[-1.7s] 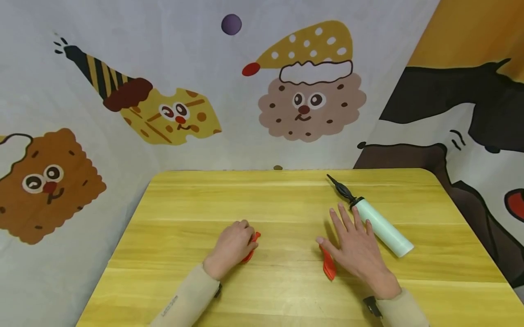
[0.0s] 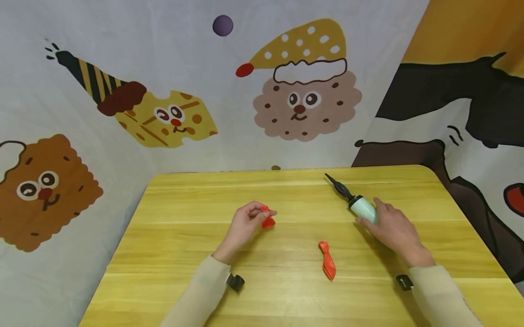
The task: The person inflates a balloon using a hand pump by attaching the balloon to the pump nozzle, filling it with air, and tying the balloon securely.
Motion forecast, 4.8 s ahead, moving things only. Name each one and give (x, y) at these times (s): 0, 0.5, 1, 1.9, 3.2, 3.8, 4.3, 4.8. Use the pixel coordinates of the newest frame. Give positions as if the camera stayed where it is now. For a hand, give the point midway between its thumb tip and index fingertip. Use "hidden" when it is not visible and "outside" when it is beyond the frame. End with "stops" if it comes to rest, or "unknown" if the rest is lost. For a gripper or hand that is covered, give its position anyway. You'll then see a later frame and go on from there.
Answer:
red balloon: (268, 219) (266, 221) (263, 220) (258, 209) (270, 219) (271, 218) (260, 187) (253, 175)
mint green hand pump: (366, 212) (365, 211) (366, 209) (342, 224) (323, 231) (318, 230) (319, 221) (304, 222)
left hand: (271, 214) (270, 215) (267, 211) (265, 211) (274, 222) (274, 219) (251, 196) (262, 184)
right hand: (368, 210) (371, 218) (371, 214) (347, 229) (330, 234) (323, 235) (319, 226) (304, 223)

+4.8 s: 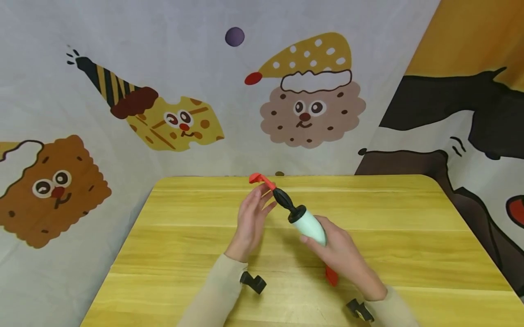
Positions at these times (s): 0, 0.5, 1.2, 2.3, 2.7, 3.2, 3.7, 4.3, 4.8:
red balloon: (259, 179) (263, 173) (261, 169) (251, 176) (250, 176) (243, 183) (216, 167) (222, 172) (235, 171)
mint green hand pump: (308, 226) (300, 227) (299, 226) (292, 232) (290, 233) (282, 235) (269, 236) (279, 245) (275, 232)
left hand: (267, 187) (274, 179) (275, 181) (266, 185) (263, 185) (256, 188) (235, 180) (237, 182) (252, 186)
right hand: (307, 228) (299, 229) (297, 226) (292, 231) (291, 233) (285, 239) (279, 253) (291, 263) (282, 246)

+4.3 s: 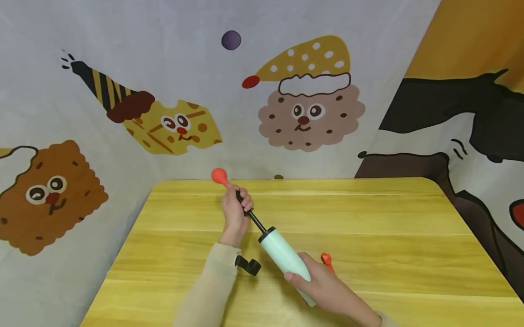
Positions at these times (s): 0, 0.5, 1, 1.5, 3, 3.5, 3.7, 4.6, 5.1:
red balloon: (219, 176) (233, 175) (205, 172) (223, 173) (203, 169) (227, 175) (225, 178) (221, 179) (221, 174)
mint green hand pump: (278, 251) (273, 237) (282, 255) (275, 245) (283, 258) (274, 241) (268, 238) (274, 246) (276, 243)
left hand: (234, 186) (250, 190) (225, 183) (237, 188) (222, 180) (243, 191) (243, 192) (240, 194) (239, 189)
right hand: (289, 269) (280, 252) (292, 273) (282, 260) (294, 274) (281, 255) (275, 249) (282, 256) (285, 255)

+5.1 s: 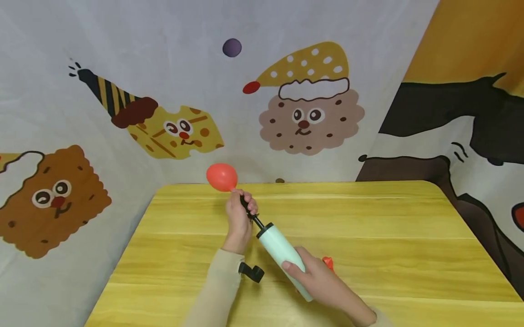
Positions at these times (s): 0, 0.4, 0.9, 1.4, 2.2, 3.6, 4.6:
red balloon: (222, 177) (212, 179) (226, 184) (203, 177) (221, 189) (209, 179) (226, 186)
mint green hand pump: (277, 246) (282, 260) (271, 245) (283, 266) (272, 251) (278, 255) (274, 251)
left hand: (240, 192) (231, 193) (246, 200) (225, 192) (241, 204) (229, 196) (246, 207)
right hand: (286, 258) (292, 272) (279, 255) (294, 277) (282, 266) (287, 272) (279, 264)

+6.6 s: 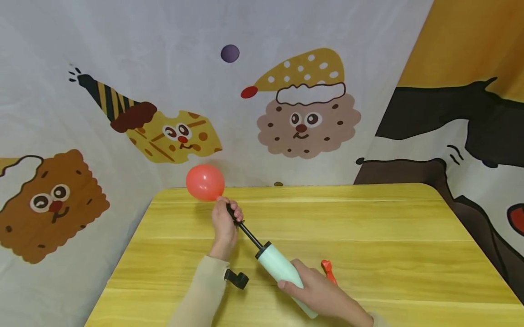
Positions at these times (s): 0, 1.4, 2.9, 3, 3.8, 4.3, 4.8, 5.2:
red balloon: (206, 183) (218, 175) (227, 183) (229, 182) (213, 179) (231, 182) (216, 178) (209, 181)
mint green hand pump: (275, 263) (286, 257) (279, 249) (279, 248) (291, 267) (281, 252) (282, 260) (279, 267)
left hand: (228, 201) (243, 196) (250, 204) (253, 206) (232, 196) (253, 205) (239, 199) (231, 201)
right hand: (283, 277) (293, 268) (284, 265) (283, 262) (300, 280) (285, 263) (286, 273) (284, 279)

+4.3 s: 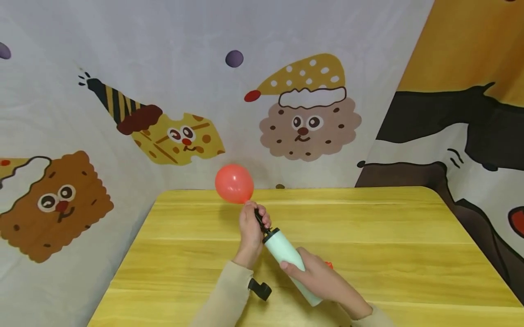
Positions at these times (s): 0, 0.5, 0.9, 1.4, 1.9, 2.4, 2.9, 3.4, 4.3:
red balloon: (234, 183) (219, 180) (212, 182) (230, 184) (206, 180) (229, 187) (215, 184) (222, 187) (203, 185)
mint green hand pump: (283, 253) (284, 261) (281, 267) (275, 252) (282, 266) (279, 257) (278, 260) (284, 266) (289, 273)
left hand: (256, 206) (242, 200) (234, 202) (251, 207) (234, 199) (251, 210) (239, 203) (243, 207) (227, 201)
right hand: (287, 264) (288, 274) (286, 279) (279, 263) (288, 278) (283, 268) (285, 272) (290, 278) (297, 284)

